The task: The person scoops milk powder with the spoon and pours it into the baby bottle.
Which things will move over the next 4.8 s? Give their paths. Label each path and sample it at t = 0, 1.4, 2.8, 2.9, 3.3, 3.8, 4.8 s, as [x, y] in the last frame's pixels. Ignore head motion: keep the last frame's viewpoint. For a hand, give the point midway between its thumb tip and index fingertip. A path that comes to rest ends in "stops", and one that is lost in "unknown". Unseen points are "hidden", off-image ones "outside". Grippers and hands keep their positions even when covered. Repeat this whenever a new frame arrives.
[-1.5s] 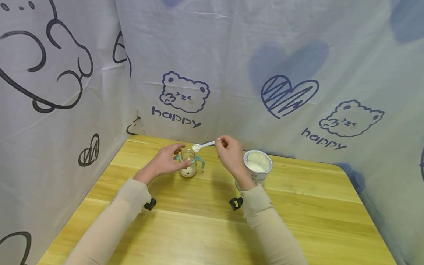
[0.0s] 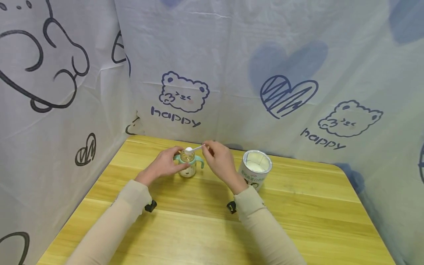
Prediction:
white plastic measuring spoon: [195, 149] [193, 151] [193, 155] [194, 156] [194, 154] [201, 148] [236, 143]
left hand: [187, 156] [187, 156] [187, 156] [187, 156] [187, 156] [187, 156] [210, 146]
right hand: [202, 145] [199, 153] [201, 158] [200, 159] [201, 157] [210, 149] [246, 143]

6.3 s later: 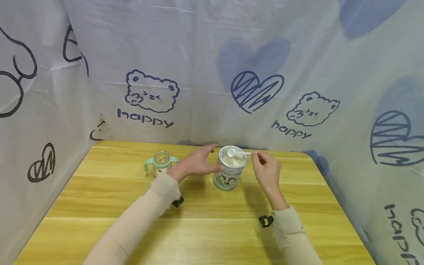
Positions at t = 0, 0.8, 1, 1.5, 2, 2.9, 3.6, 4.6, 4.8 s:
white plastic measuring spoon: [239, 153] [239, 157] [238, 156] [234, 158] [233, 160] [232, 163] [236, 160] [237, 156] [237, 155]
right hand: [249, 152] [246, 157] [243, 157] [238, 156] [235, 157] [233, 164] [239, 158] [245, 153] [246, 152]

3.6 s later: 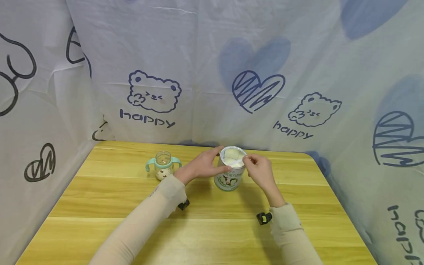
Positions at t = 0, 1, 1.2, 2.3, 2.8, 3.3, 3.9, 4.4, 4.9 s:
white plastic measuring spoon: [238, 160] [239, 156] [239, 156] [238, 150] [230, 147] [219, 145] [205, 145] [197, 145] [189, 146]
left hand: [227, 156] [227, 155] [226, 155] [218, 149] [208, 147] [193, 145] [176, 147] [169, 152] [164, 156]
right hand: [241, 158] [247, 153] [248, 152] [249, 148] [241, 144] [230, 142] [216, 141] [208, 141] [200, 142]

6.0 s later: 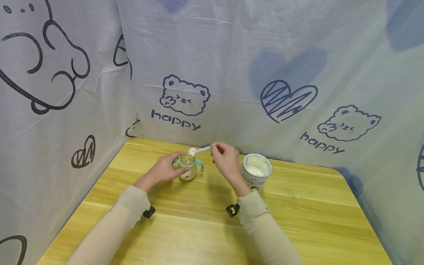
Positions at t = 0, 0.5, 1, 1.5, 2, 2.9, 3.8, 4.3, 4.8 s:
white plastic measuring spoon: [199, 150] [197, 151] [196, 152] [195, 153] [194, 155] [195, 156] [200, 152] [210, 148] [222, 147]
left hand: [187, 159] [187, 159] [188, 159] [187, 159] [187, 158] [187, 159] [188, 159] [190, 154] [199, 148]
right hand: [210, 146] [206, 147] [204, 149] [201, 152] [200, 155] [203, 157] [209, 151] [220, 147] [233, 146]

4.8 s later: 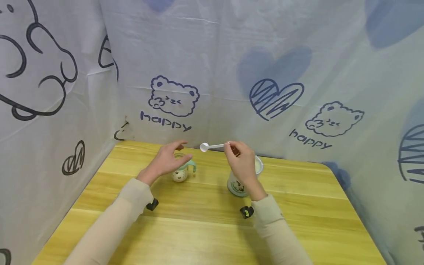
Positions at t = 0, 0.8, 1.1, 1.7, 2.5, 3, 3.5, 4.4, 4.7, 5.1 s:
white plastic measuring spoon: [212, 146] [241, 151] [246, 153] [252, 158] [254, 162] [250, 163] [246, 166] [247, 169] stops
left hand: [190, 148] [215, 152] [225, 156] [234, 158] [242, 160] stops
right hand: [223, 145] [251, 148] [258, 151] [263, 156] [261, 160] [254, 162] [250, 162] [247, 166] stops

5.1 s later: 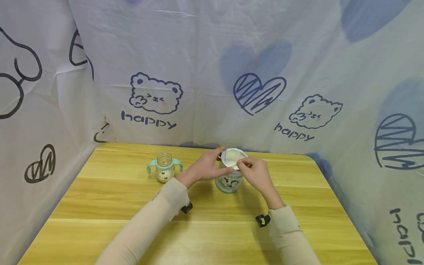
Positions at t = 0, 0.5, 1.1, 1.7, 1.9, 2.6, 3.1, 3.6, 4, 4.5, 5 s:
white plastic measuring spoon: [235, 166] [236, 163] [239, 161] [239, 159] [238, 159] [239, 159] [241, 157] [241, 152] [232, 147] [217, 145] [205, 146]
left hand: [228, 157] [228, 157] [228, 157] [229, 158] [229, 157] [228, 157] [228, 157] [223, 154] [212, 148] [194, 144] [178, 146]
right hand: [235, 162] [239, 159] [247, 157] [248, 154] [247, 154] [249, 153] [252, 152] [253, 148] [243, 144] [228, 142] [216, 141]

